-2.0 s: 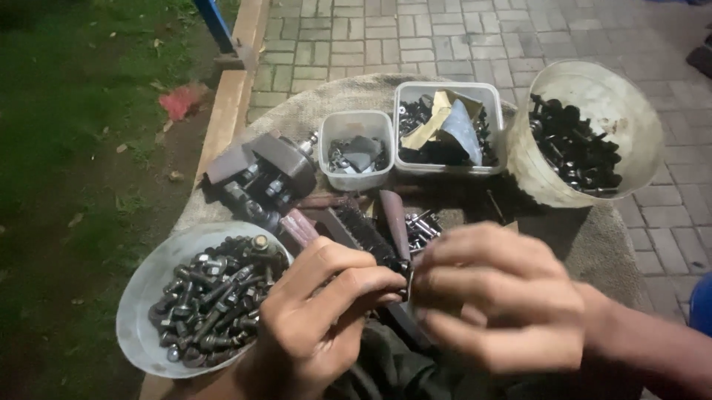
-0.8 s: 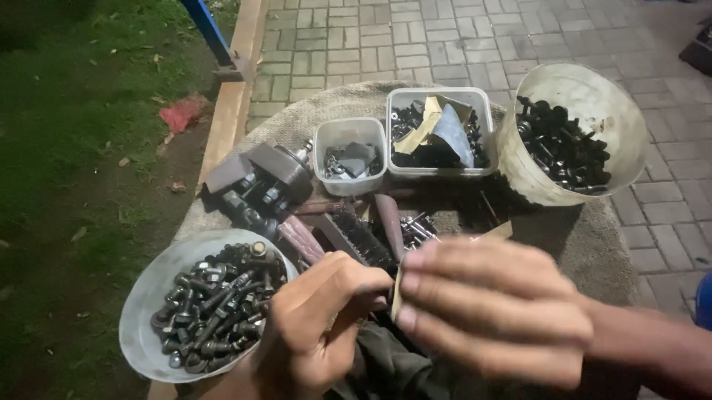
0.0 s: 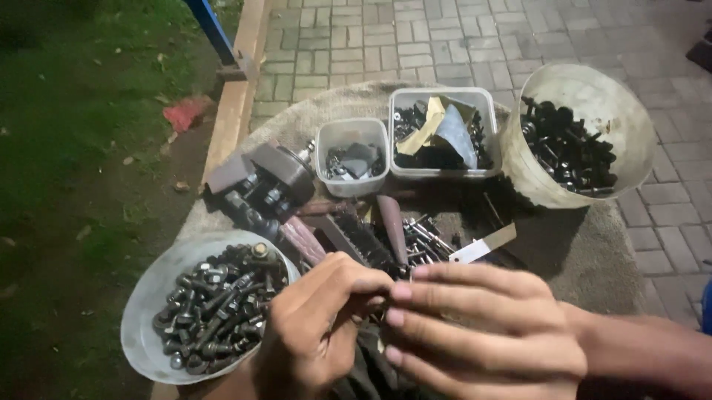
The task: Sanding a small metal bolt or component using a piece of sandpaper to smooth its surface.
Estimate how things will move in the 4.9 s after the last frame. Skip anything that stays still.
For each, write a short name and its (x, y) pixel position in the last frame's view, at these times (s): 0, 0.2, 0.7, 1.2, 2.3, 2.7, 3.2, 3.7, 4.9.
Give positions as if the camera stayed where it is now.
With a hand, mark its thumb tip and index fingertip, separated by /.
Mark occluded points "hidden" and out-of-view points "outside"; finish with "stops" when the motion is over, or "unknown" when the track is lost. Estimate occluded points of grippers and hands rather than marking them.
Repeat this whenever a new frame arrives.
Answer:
small folded yellow sandpaper: (383, 331) (393, 302) (390, 311) (389, 308) (389, 290) (383, 327) (386, 324) (390, 297) (395, 268)
left hand: (371, 294)/(392, 292) (374, 293)/(391, 293) (380, 302)/(391, 287) (387, 313)/(382, 295) (383, 307)/(393, 303) (383, 313)/(395, 308) (385, 318)/(399, 315) (380, 302)/(395, 313) (383, 300)/(378, 319)
right hand: (420, 361)/(385, 354) (444, 354)/(397, 339) (418, 350)/(389, 338) (402, 349)/(387, 344) (430, 352)/(384, 323) (389, 349)/(391, 342) (401, 360)/(389, 350) (412, 342)/(382, 336) (424, 308)/(388, 303)

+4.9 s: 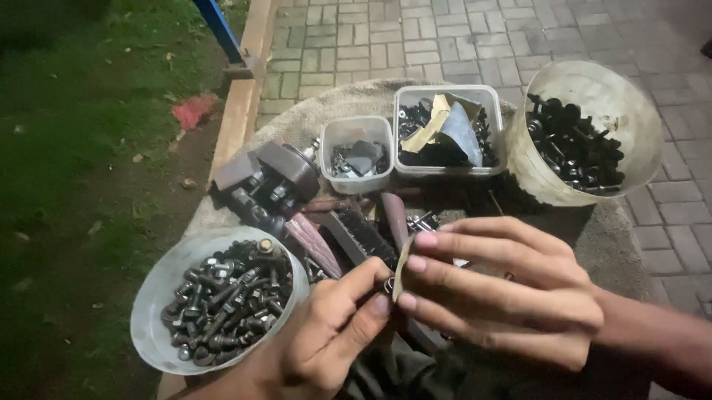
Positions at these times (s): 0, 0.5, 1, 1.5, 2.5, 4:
small dark metal bolt: (388, 286) (392, 295) (391, 294) (395, 306) (397, 313) (396, 304)
small folded yellow sandpaper: (400, 268) (406, 278) (400, 302) (403, 312) (396, 342) (402, 309)
left hand: (389, 298)/(384, 317) (389, 309)/(378, 331) (391, 313)/(381, 326) (393, 318)/(416, 316) (394, 316)/(413, 322) (392, 307)/(411, 313)
right hand: (429, 307)/(393, 302) (446, 336)/(401, 313) (394, 331)/(408, 312) (394, 335)/(415, 318) (411, 368)/(408, 351) (430, 359)/(397, 336)

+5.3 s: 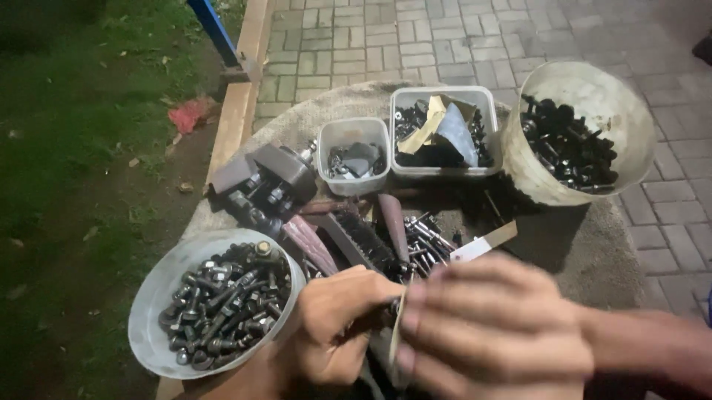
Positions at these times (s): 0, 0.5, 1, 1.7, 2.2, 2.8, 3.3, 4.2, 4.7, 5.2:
small dark metal bolt: (395, 306) (395, 304) (396, 303) (398, 302) (397, 291) (398, 285) (398, 275) (399, 289) stops
small folded yellow sandpaper: (397, 328) (393, 334) (393, 334) (422, 222) (424, 262) (432, 248) (415, 262) (404, 290) (404, 290) (399, 300)
left hand: (378, 315)/(413, 309) (407, 343)/(412, 308) (404, 332)/(410, 311) (370, 297)/(410, 304) (388, 288)/(407, 280) (389, 285)/(400, 280) (393, 284)/(396, 273) (392, 288)/(400, 284) (376, 287)/(401, 283) (362, 297)/(404, 283)
right hand: (412, 363)/(389, 362) (418, 357)/(396, 357) (402, 358)/(397, 351) (448, 236)/(422, 237) (450, 288)/(430, 259) (435, 249)/(442, 239) (431, 273)/(428, 263) (421, 324)/(401, 307) (430, 336)/(396, 310) (410, 338)/(386, 323)

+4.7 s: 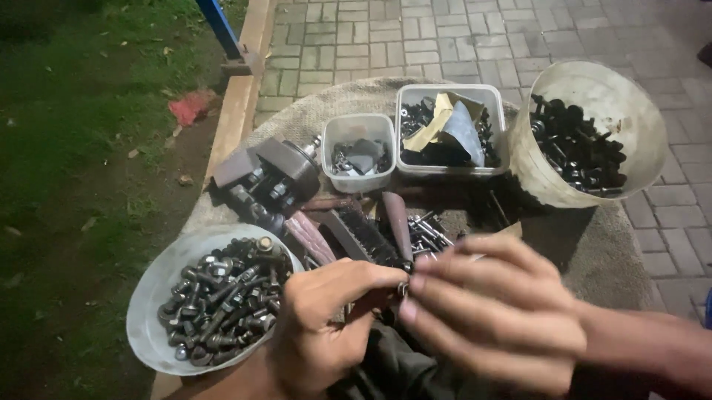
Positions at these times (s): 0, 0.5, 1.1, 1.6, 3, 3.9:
small folded yellow sandpaper: (408, 291) (403, 301) (411, 280) (406, 281) (403, 296) (402, 315)
left hand: (378, 287)/(405, 283) (364, 297)/(408, 283) (390, 288)/(403, 283) (395, 286)/(401, 285) (388, 291)/(404, 285) (386, 298)/(407, 285)
right hand: (435, 339)/(400, 311) (413, 340)/(389, 324) (413, 304)/(399, 300) (420, 298)/(396, 302) (419, 320)/(392, 314) (414, 325)/(395, 338)

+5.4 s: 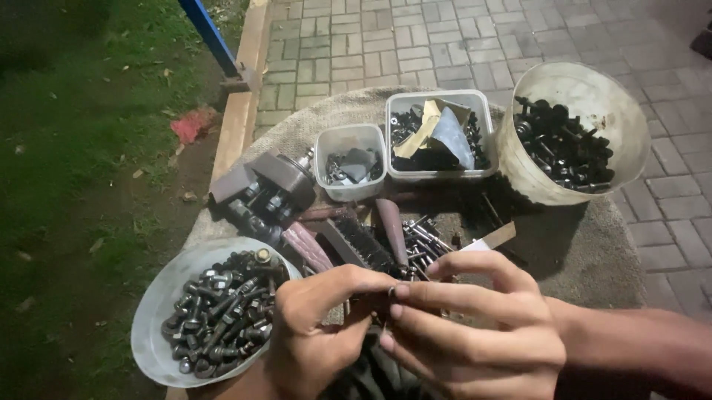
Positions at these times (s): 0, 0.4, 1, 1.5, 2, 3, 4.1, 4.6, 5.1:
small folded yellow sandpaper: (387, 322) (397, 287) (390, 317) (390, 311) (392, 301) (398, 284) (391, 331) (391, 328) (411, 285)
left hand: (374, 302)/(397, 293) (382, 290)/(396, 290) (380, 298)/(398, 292) (380, 294)/(393, 290) (381, 299)/(393, 290) (359, 305)/(395, 286) (392, 310)/(408, 296) (376, 298)/(409, 290) (370, 287)/(398, 278)
right hand: (398, 326)/(384, 346) (410, 313)/(388, 307) (404, 328)/(385, 342) (385, 328)/(394, 330) (393, 319)/(383, 327) (395, 305)/(387, 314) (396, 344)/(383, 357) (398, 346)/(383, 349) (437, 318)/(406, 300)

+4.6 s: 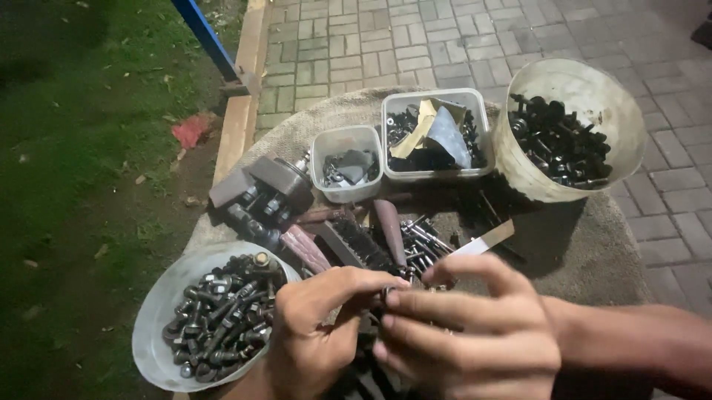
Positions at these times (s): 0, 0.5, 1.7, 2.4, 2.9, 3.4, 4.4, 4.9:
small folded yellow sandpaper: (384, 328) (402, 285) (376, 331) (381, 318) stops
left hand: (371, 298)/(403, 290) (364, 288)/(391, 278) (373, 312)/(392, 290) (377, 312)/(393, 288) (371, 308)/(390, 286) (361, 309)/(394, 288) (369, 307)/(396, 289) (372, 305)/(395, 288)
right hand: (391, 346)/(376, 349) (428, 318)/(398, 299) (395, 334)/(376, 348) (385, 340)/(380, 345) (373, 329)/(384, 334) (395, 321)/(377, 339) (409, 325)/(381, 347) (383, 340)/(378, 344)

